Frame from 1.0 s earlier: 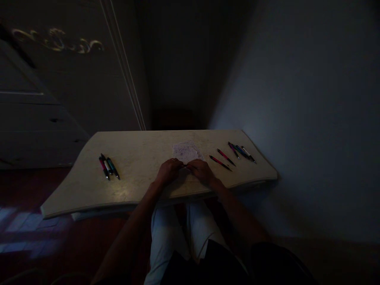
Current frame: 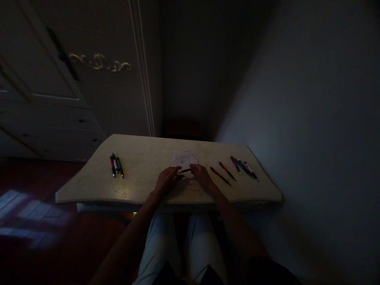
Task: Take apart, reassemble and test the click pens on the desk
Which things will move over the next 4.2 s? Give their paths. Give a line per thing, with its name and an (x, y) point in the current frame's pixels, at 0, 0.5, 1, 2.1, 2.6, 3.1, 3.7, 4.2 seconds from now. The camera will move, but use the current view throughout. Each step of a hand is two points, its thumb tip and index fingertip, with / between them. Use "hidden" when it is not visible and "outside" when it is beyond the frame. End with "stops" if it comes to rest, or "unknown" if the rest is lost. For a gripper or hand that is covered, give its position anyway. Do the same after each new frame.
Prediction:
white click pen barrel: (181, 172) (180, 171) (181, 171) (180, 172) (181, 171) (180, 172) (177, 170) (174, 169)
left hand: (182, 174)/(182, 172) (179, 171)/(179, 175) (180, 172)/(181, 172) (178, 174)/(180, 172) (178, 173)/(180, 172) (178, 173)/(180, 172) (177, 170)/(178, 169) (171, 171)/(175, 166)
right hand: (190, 164)/(192, 173) (185, 167)/(187, 172) (190, 166)/(189, 172) (188, 172)/(187, 166) (187, 173)/(188, 166) (188, 172)/(189, 168) (192, 170)/(192, 168) (195, 169)/(195, 166)

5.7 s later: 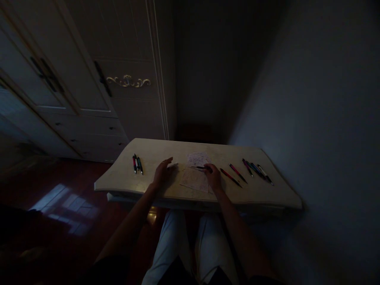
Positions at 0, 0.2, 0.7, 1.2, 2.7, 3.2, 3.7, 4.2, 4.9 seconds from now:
black pen grip section: (201, 168) (201, 167) (201, 167) (203, 166) (199, 174) (201, 167) (194, 181) (196, 188) (197, 189)
left hand: (173, 167)/(172, 159) (166, 166)/(166, 158) (186, 169)/(188, 168) (179, 166)/(181, 167) (180, 168)/(183, 169) (181, 166)/(184, 163) (194, 186)/(193, 180) (193, 191)/(195, 189) (192, 186)/(195, 193)
right hand: (204, 169)/(204, 166) (204, 168)/(205, 166) (204, 168)/(204, 166) (206, 167)/(207, 165) (197, 167)/(198, 167) (203, 165)/(203, 164) (198, 178)/(201, 188) (199, 184)/(200, 192) (201, 187)/(199, 189)

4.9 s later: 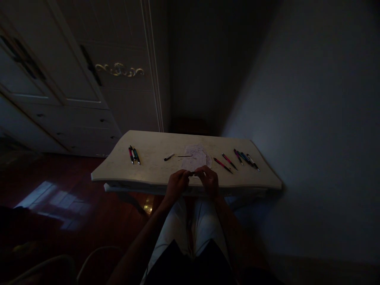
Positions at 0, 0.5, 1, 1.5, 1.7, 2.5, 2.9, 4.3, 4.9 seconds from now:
black pen grip section: (193, 173) (193, 181) (194, 185) (190, 180) (187, 180) (181, 173) (175, 164) stops
small pen tip cone: hidden hidden hidden hidden hidden (186, 169) (191, 160) (182, 165) (182, 165)
left hand: (189, 171)/(191, 177) (194, 184)/(193, 182) (193, 184)/(194, 196) (189, 181)/(190, 186) (182, 176)/(191, 186) (178, 172)/(180, 181) (172, 166)/(171, 168) (165, 164)/(160, 178) (167, 158)/(165, 159)
right hand: (197, 171)/(195, 174) (197, 176)/(196, 174) (199, 180)/(195, 181) (194, 175)/(193, 174) (192, 173)/(189, 174) (190, 169)/(187, 169) (191, 161)/(190, 160) unknown

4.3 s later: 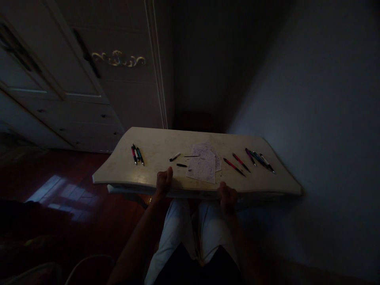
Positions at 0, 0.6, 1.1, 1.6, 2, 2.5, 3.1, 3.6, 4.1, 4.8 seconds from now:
white click pen barrel: (175, 158) (174, 157) (175, 159) (171, 157) (173, 158) (168, 158) (159, 152) (158, 155) (157, 160) (163, 168)
left hand: (172, 167)/(166, 182) (173, 159)/(171, 160) (173, 160)/(173, 159) (169, 160)/(169, 159) (170, 161)/(170, 159) (165, 159)/(165, 158) (156, 156)/(158, 151) (158, 156)/(161, 157) (162, 159)/(160, 161) (170, 162)/(173, 160)

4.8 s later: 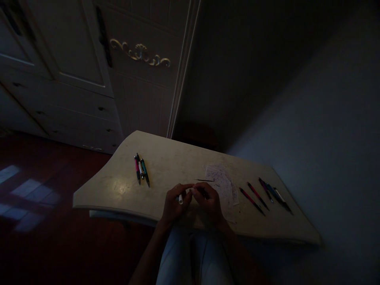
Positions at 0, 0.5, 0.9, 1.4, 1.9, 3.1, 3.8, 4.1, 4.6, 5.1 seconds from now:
white click pen barrel: (180, 198) (182, 200) (185, 196) (177, 188) (164, 213) (192, 236) (203, 235) (206, 238) (198, 224) (178, 199)
thin ink refill: (204, 180) (204, 180) (204, 180) (201, 179) (206, 192) (216, 219) (220, 220) (217, 223) (213, 214) (198, 188)
left hand: (192, 192)/(195, 189) (195, 192)/(196, 190) (196, 190)/(196, 190) (186, 183)/(186, 182) (182, 203)/(180, 201) (212, 232)/(204, 224) (219, 229)/(211, 223) (208, 242)/(216, 228) (202, 224)/(206, 217) (190, 195)/(187, 193)
right hand: (193, 192)/(192, 191) (196, 189)/(195, 189) (200, 184)/(199, 183) (205, 179)/(204, 180) (210, 194)/(208, 195) (229, 224)/(222, 224) (230, 225)/(223, 223) (226, 225)/(220, 224) (221, 218)/(220, 205) (222, 186)/(220, 184)

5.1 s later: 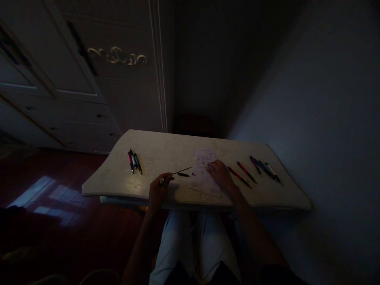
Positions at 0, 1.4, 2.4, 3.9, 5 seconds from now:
white click pen barrel: (163, 180) (168, 180) (168, 181) (155, 183) (174, 145)
thin ink refill: (182, 170) (186, 173) (185, 174) (189, 174) (189, 146)
left hand: (172, 176)/(172, 175) (166, 183)/(173, 176) (166, 185)/(173, 177) (162, 175)/(155, 164) (172, 146)/(175, 145)
right hand: (208, 167)/(207, 166) (198, 172)/(195, 172) (198, 173)/(196, 174) (190, 175)/(189, 174) (196, 147)/(195, 147)

